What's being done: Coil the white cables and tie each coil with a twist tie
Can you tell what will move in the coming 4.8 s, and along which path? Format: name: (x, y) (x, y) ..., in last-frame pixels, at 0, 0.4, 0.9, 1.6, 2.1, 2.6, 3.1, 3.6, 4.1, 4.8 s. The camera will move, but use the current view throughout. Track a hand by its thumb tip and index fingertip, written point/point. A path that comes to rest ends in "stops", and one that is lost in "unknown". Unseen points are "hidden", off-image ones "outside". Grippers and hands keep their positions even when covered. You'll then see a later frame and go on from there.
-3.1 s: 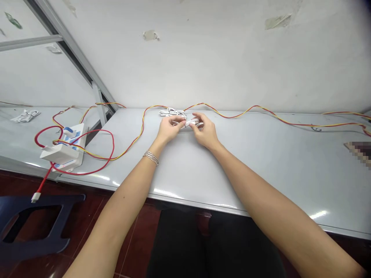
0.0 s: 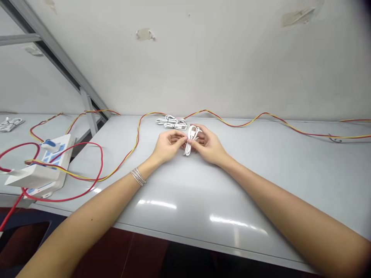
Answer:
right hand: (186, 141)/(188, 127) (188, 141)/(190, 124) (187, 142)/(190, 125) (189, 137)/(187, 126) (192, 135)/(184, 132) (190, 137)/(185, 126) (190, 142)/(185, 137) (198, 139)/(184, 136) (197, 140)/(191, 142) (191, 136)/(189, 135)

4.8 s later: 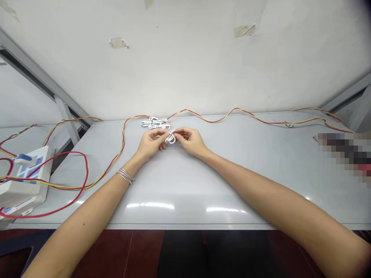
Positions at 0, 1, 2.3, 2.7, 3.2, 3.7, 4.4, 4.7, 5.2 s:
left hand: (173, 135)/(169, 136) (172, 137)/(171, 134) (174, 136)/(171, 139) (173, 136)/(170, 136) (173, 139)/(172, 140) (174, 138)/(171, 139) (176, 140)/(173, 139) (176, 140)/(172, 141) (176, 140)/(173, 143)

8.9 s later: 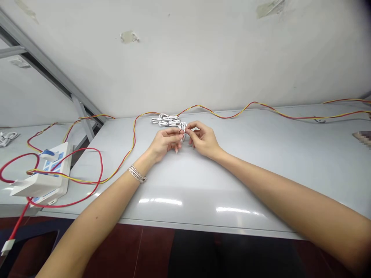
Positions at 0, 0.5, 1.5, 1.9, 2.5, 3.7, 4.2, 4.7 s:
right hand: (185, 130)/(186, 131) (185, 129)/(186, 128) (183, 133)/(185, 134) (185, 134)/(186, 137) (184, 134)/(186, 137) (182, 137)/(186, 140) (182, 140)/(185, 145) (182, 136)/(186, 139)

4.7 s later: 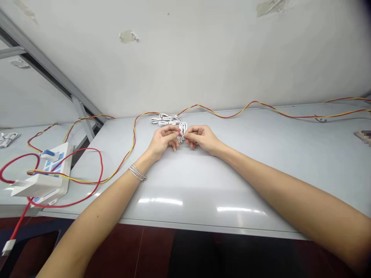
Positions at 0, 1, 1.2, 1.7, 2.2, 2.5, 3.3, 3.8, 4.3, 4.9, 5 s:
left hand: (183, 134)/(180, 132) (182, 133)/(180, 134) (182, 134)/(180, 136) (184, 135)/(180, 138) (184, 138)/(180, 141) (185, 138)/(180, 141) (184, 138)/(183, 140) stops
right hand: (182, 136)/(186, 139) (182, 134)/(186, 138) (182, 134)/(185, 137) (187, 137)/(186, 138) (186, 139)/(186, 140) (186, 140)/(186, 138) (187, 138)/(185, 136) (186, 140)/(185, 136) (186, 140)/(184, 138) (188, 142)/(185, 137) (188, 142)/(185, 137)

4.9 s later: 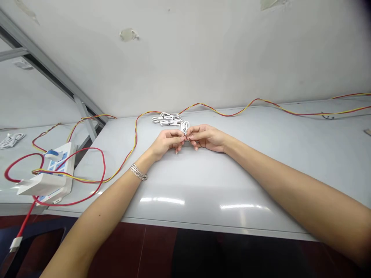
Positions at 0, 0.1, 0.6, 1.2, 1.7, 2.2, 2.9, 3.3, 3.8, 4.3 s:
left hand: (187, 140)/(185, 141) (187, 140)/(185, 141) (188, 140)/(185, 140) (188, 136)/(185, 138) (187, 134)/(184, 137) stops
right hand: (190, 141)/(187, 136) (190, 141)/(187, 136) (190, 140)/(188, 135) (189, 134)/(187, 130) (189, 132)/(188, 128) (186, 132)/(187, 131) (185, 132)/(185, 131) (184, 131)/(185, 131) (185, 132)/(185, 128) (184, 133)/(187, 133)

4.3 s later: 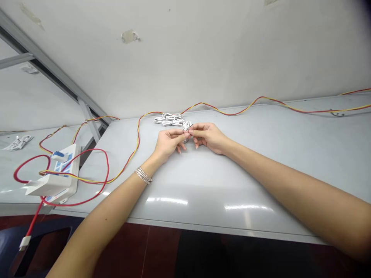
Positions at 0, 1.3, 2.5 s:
right hand: (186, 133)/(190, 133) (190, 131)/(190, 134) (190, 127)/(190, 131)

